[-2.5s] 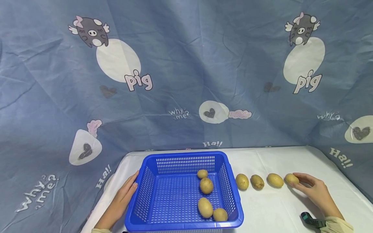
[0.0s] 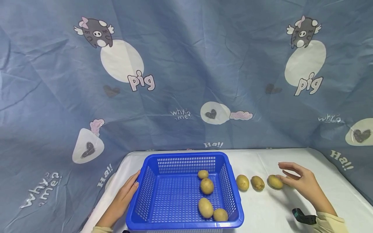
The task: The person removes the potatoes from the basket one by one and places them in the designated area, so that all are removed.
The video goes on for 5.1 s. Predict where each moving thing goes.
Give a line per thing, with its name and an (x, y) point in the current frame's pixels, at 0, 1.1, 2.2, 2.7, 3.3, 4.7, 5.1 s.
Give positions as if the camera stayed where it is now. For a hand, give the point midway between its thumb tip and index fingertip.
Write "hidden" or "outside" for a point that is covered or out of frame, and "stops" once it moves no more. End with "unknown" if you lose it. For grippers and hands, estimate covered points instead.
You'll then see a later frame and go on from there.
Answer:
right hand: (274, 170) (244, 173) (221, 179) (210, 185) (200, 196) (198, 212) (198, 212)

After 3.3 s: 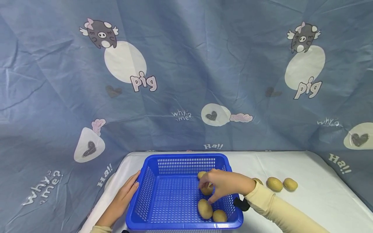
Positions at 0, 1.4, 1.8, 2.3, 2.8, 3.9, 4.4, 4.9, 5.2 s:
large oval yellow potato: (205, 209) (203, 210) (202, 209) (201, 209) (199, 204) (203, 186) (215, 181) (230, 180) (238, 183)
right hand: (200, 197) (198, 213) (198, 213) (196, 213) (194, 206) (196, 188) (210, 181) (224, 180) (231, 182)

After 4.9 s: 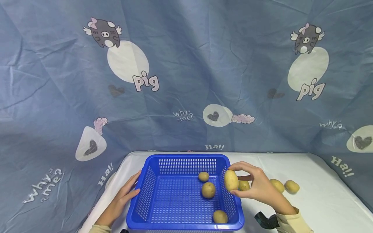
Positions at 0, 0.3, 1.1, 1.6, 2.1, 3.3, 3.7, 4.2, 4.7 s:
large oval yellow potato: (231, 181) (239, 185) (249, 199) (249, 209) stops
right hand: (225, 181) (233, 184) (243, 198) (243, 208) (241, 209) (243, 208) (243, 208) (247, 204) (250, 197)

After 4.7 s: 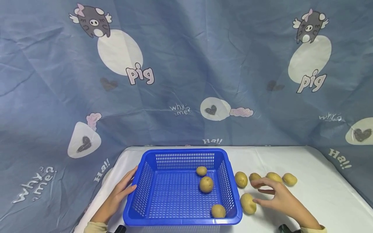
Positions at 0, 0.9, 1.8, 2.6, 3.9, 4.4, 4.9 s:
right hand: (248, 192) (234, 179) (214, 174) (205, 176) (200, 186) stops

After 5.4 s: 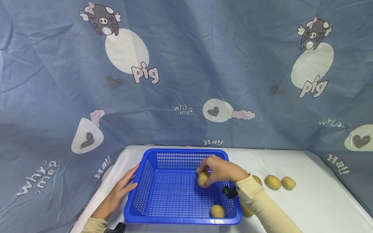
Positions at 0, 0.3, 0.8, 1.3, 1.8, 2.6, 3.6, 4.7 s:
round golden-brown potato: (204, 180) (206, 175) (214, 171) (227, 169) (237, 175) (253, 189) (262, 201) (263, 200)
right hand: (197, 180) (201, 176) (210, 171) (222, 169) (234, 174) (249, 187) (259, 199) (259, 198)

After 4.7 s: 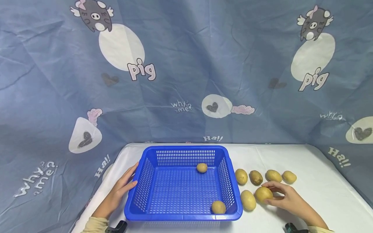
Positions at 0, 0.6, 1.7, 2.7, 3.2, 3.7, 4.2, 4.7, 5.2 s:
right hand: (260, 193) (261, 193) (261, 193) (264, 186) (257, 174) (243, 163) (225, 157) (210, 158) (199, 163)

